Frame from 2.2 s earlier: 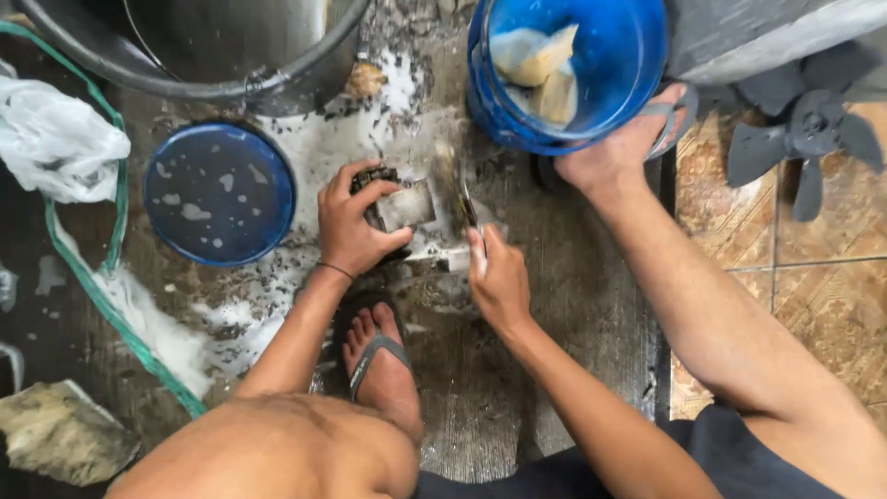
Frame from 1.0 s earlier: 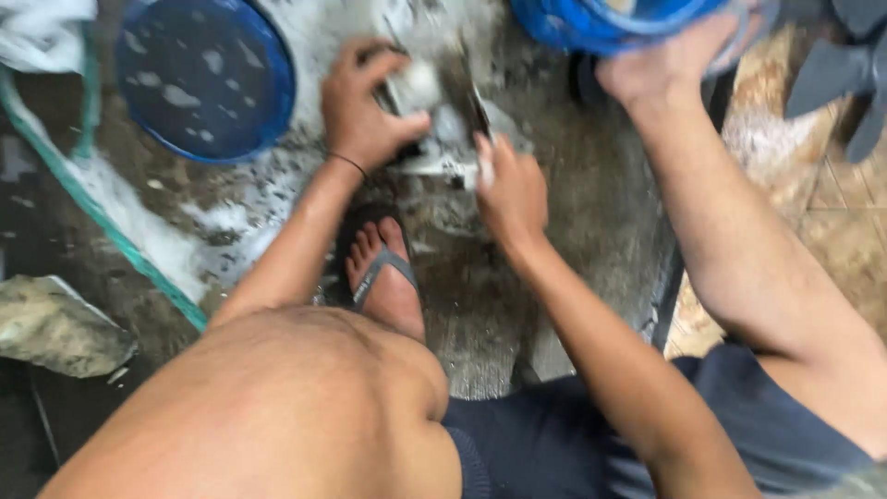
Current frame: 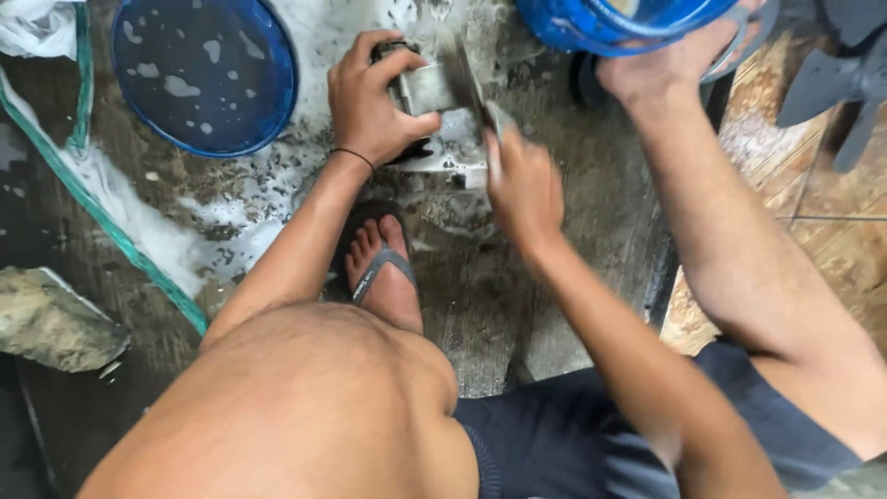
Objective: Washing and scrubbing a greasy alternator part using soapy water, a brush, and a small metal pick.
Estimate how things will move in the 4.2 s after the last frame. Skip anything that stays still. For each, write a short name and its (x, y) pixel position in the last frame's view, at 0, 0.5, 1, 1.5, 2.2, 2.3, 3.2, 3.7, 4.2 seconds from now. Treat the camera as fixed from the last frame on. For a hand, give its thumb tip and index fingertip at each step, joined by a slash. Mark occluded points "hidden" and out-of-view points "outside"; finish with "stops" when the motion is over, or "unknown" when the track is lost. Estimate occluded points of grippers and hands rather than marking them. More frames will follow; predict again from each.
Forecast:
metal alternator: (417, 97) (416, 95) (418, 87) (413, 93) (410, 81) (412, 95) (417, 89) (414, 87) (428, 96)
red-handled wire brush: (481, 103) (495, 109) (502, 111) (497, 110) (488, 122) (476, 84) (487, 140) (480, 87) (481, 60)
left hand: (434, 111)/(426, 71) (427, 110)/(420, 73) (430, 104)/(421, 61) (426, 109)/(418, 69) (421, 92)/(411, 56) (429, 103)/(419, 68) (430, 101)/(421, 65) (432, 99)/(422, 63) (435, 106)/(425, 74)
right hand: (491, 142)/(498, 132) (497, 155)/(495, 149) (511, 150)/(507, 153) (505, 151)/(507, 152) (494, 151)/(494, 164) (486, 130)/(482, 141) (487, 163)/(480, 159) (476, 120)/(471, 130) (485, 102)/(491, 129)

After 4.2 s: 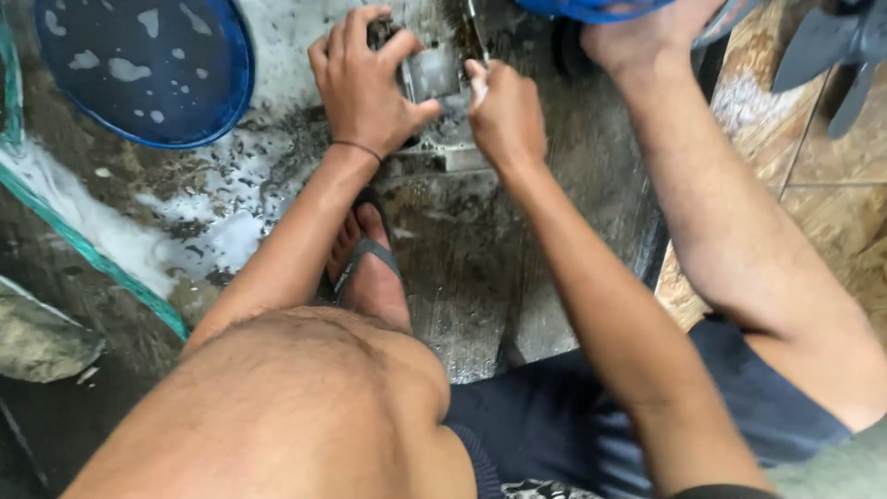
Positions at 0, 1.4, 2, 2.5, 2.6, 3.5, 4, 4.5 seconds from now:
red-handled wire brush: (475, 42) (471, 57) (499, 115) (494, 138) (477, 98) (469, 100) (480, 118) (479, 55)
right hand: (480, 88)/(485, 116) (473, 110)/(477, 140) (489, 142)/(488, 142) (485, 167)/(481, 163) (484, 144)/(478, 128) (469, 141)/(470, 148) (471, 130)/(475, 161) (471, 108)/(475, 126)

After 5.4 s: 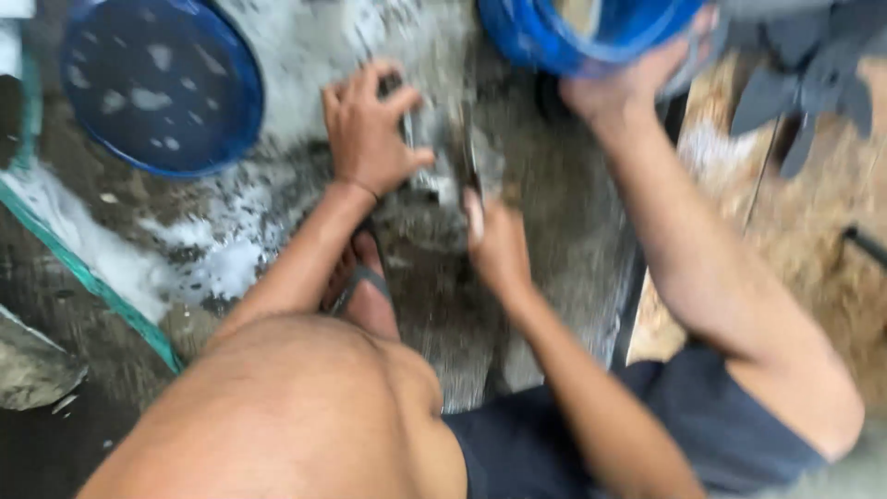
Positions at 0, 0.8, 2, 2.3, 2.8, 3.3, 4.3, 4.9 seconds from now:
metal alternator: (416, 128) (417, 132) (403, 134) (400, 129) (402, 124) (397, 126) (409, 115) (407, 139)
red-handled wire brush: (470, 169) (470, 182) (466, 146) (458, 139) (451, 120) (447, 188) (461, 99) (460, 176)
left hand: (418, 145)/(413, 114) (417, 141)/(414, 112) (414, 152)/(404, 100) (411, 159)/(407, 97) (415, 155)/(404, 77) (407, 140)/(390, 75) (417, 158)/(400, 82) (409, 162)/(397, 83)
right hand: (467, 184)/(470, 207) (472, 189)/(474, 202) (471, 181)/(471, 195) (461, 173)/(461, 190) (450, 162)/(449, 178) (448, 194)/(450, 220) (458, 143)/(468, 158) (453, 186)/(462, 214)

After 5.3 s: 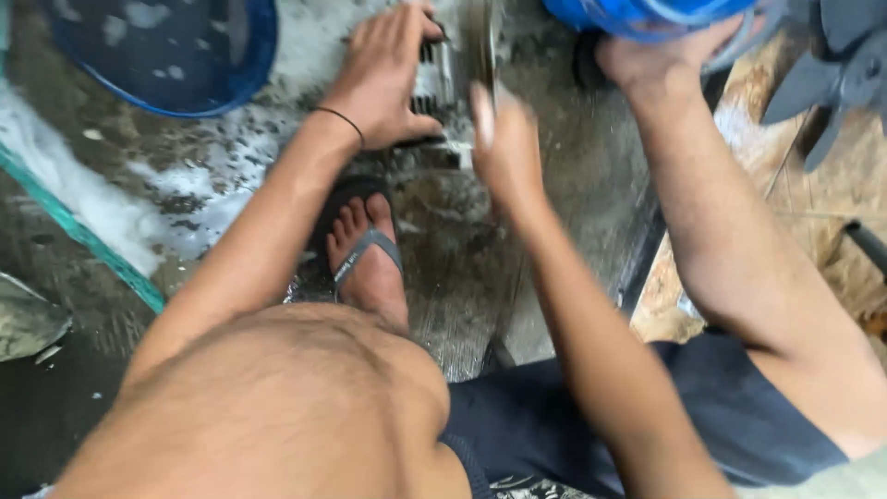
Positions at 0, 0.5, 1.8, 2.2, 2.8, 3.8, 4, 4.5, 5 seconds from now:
metal alternator: (431, 80) (440, 67) hidden hidden (454, 65) (451, 63) (453, 64) (446, 69) (440, 65)
red-handled wire brush: (488, 69) (504, 54) (511, 200) (523, 195) (514, 182) (504, 191) (512, 187) (492, 168) (486, 105)
right hand: (484, 106)/(491, 148) (492, 99)/(495, 121) (501, 250)/(506, 205) (519, 252)/(523, 197) (520, 242)/(526, 194) (509, 226)/(498, 233) (519, 218)/(505, 241) (496, 193)/(479, 226) (494, 148)/(475, 194)

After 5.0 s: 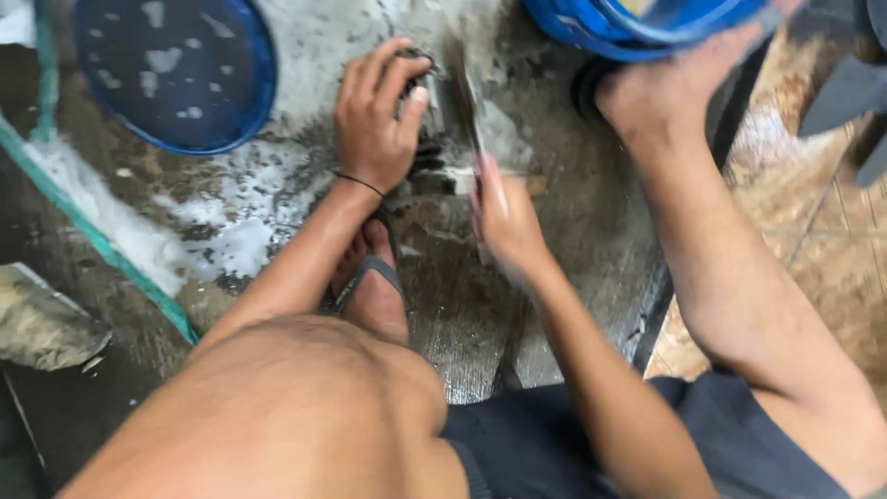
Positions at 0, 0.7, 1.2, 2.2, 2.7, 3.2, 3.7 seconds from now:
metal alternator: (427, 108) (423, 116) (425, 126) (420, 136) (418, 106) (434, 122) (432, 117)
red-handled wire brush: (477, 139) (483, 172) (451, 96) (486, 226) (485, 111) (492, 85) (468, 195)
left hand: (423, 94)/(425, 69) (412, 92)/(402, 48) (421, 112)/(412, 67) (419, 87)/(404, 36) (416, 100)/(407, 50) (418, 108)/(418, 60) (422, 102)/(420, 74)
right hand: (488, 180)/(474, 225) (483, 202)/(475, 216) (469, 163)/(455, 176) (485, 124)/(471, 174) (490, 158)/(473, 203) (482, 157)/(482, 118) (469, 214)/(460, 207)

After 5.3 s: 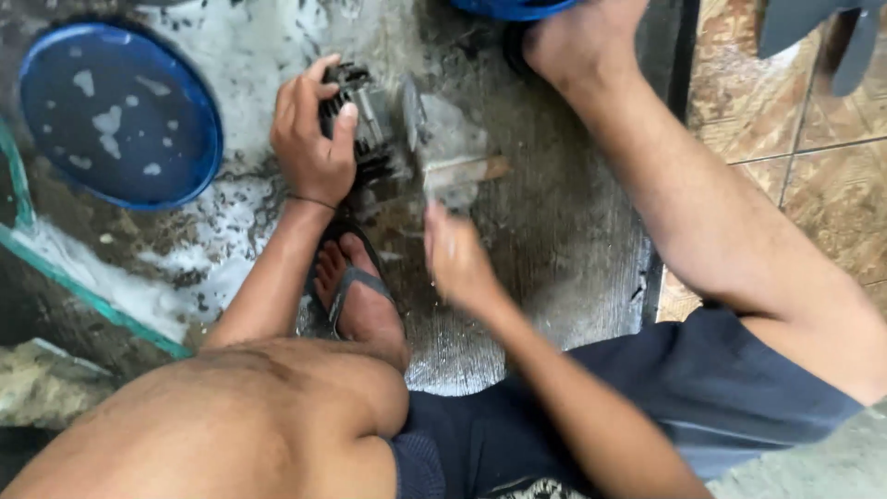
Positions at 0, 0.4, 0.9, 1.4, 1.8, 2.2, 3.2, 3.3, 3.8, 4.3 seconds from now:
metal alternator: (360, 122) (361, 112) (379, 139) (340, 119) (349, 115) (366, 115) (375, 117) (362, 113) (362, 108) (350, 111)
red-handled wire brush: (424, 180) (434, 174) (400, 127) (377, 110) (423, 170) (426, 140) (419, 81) (432, 139) (403, 118) (393, 113)
left hand: (344, 101)/(329, 54) (341, 93)/(327, 45) (363, 136)/(363, 92) (328, 125)/(330, 89) (341, 93)/(316, 46) (352, 96)/(340, 44) (350, 105)/(338, 83) (349, 94)/(339, 51) (338, 100)/(328, 46) (320, 107)/(308, 73)
right hand: (427, 201)/(424, 218) (443, 189)/(441, 230) (427, 181)/(417, 148) (389, 159)/(371, 140) (432, 183)/(415, 213) (440, 163)/(430, 200) (430, 130)/(418, 113) (445, 172)/(434, 198) (415, 158)/(408, 215) (398, 169)/(388, 174)

